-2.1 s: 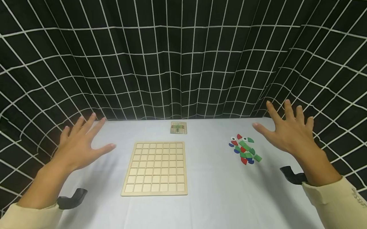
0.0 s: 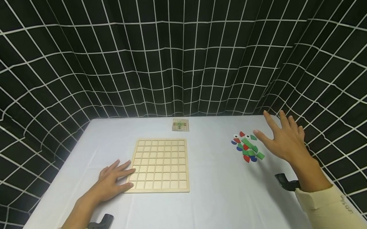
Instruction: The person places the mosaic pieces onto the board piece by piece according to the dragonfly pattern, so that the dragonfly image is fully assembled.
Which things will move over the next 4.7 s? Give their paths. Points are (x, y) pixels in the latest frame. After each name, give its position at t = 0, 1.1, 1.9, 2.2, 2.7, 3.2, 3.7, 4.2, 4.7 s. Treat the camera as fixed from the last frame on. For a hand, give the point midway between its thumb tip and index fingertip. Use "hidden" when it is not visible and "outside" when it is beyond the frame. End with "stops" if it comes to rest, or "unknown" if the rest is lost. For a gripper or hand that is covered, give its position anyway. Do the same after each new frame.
white round eye piece: (248, 137) (248, 137) (248, 137) (248, 137) (248, 136) (249, 136) (252, 128) (237, 129) (208, 132)

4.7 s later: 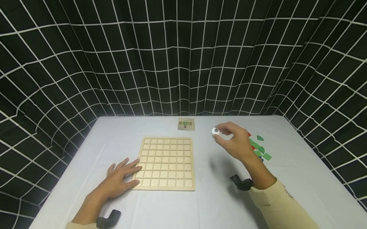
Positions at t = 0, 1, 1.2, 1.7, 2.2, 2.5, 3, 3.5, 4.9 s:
white round eye piece: (216, 131) (165, 132) (161, 135) (160, 143) (159, 146) stops
right hand: (219, 132) (168, 134) (164, 136) (163, 145) (162, 147) (164, 143) (184, 131) (213, 127) (246, 136)

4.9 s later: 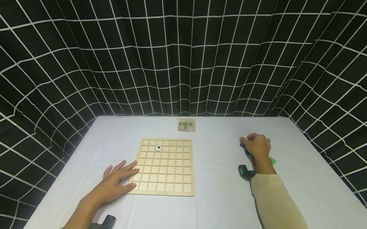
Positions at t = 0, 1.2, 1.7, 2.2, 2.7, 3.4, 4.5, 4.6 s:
white round eye piece: (241, 139) (237, 139) (235, 137) (230, 131) (215, 132) (176, 132) (165, 146) (165, 146)
right hand: (249, 138) (242, 139) (240, 137) (234, 131) (218, 132) (179, 133) (168, 145) (168, 146)

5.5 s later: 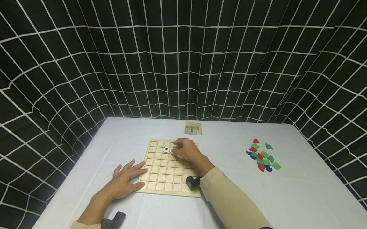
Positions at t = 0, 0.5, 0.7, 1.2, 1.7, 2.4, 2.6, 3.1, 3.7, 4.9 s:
right hand: (176, 147) (189, 132) (200, 130) (242, 129) (263, 133) (262, 149) (262, 151) (260, 153) stops

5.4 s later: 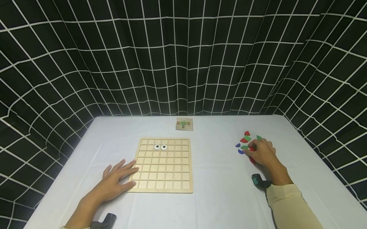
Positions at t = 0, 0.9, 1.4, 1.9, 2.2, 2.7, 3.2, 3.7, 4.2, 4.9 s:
green quarter-circle piece: (244, 148) (230, 139) (192, 140) (164, 141) (157, 144) (156, 152) stops
right hand: (250, 149) (236, 140) (198, 142) (169, 143) (162, 145) (161, 151) (160, 154) (164, 145) (193, 132) (251, 122)

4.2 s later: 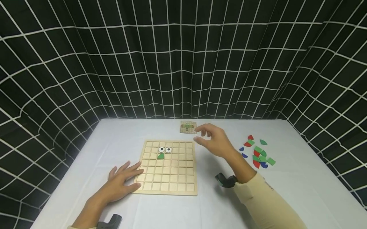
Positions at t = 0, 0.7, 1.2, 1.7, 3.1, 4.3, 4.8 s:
green quarter-circle piece: (263, 142) (263, 142) (263, 142) (263, 141) (253, 142) (176, 145) (167, 150)
right hand: (198, 135) (255, 125) (267, 135) (265, 142) (254, 141) (176, 145) (168, 150)

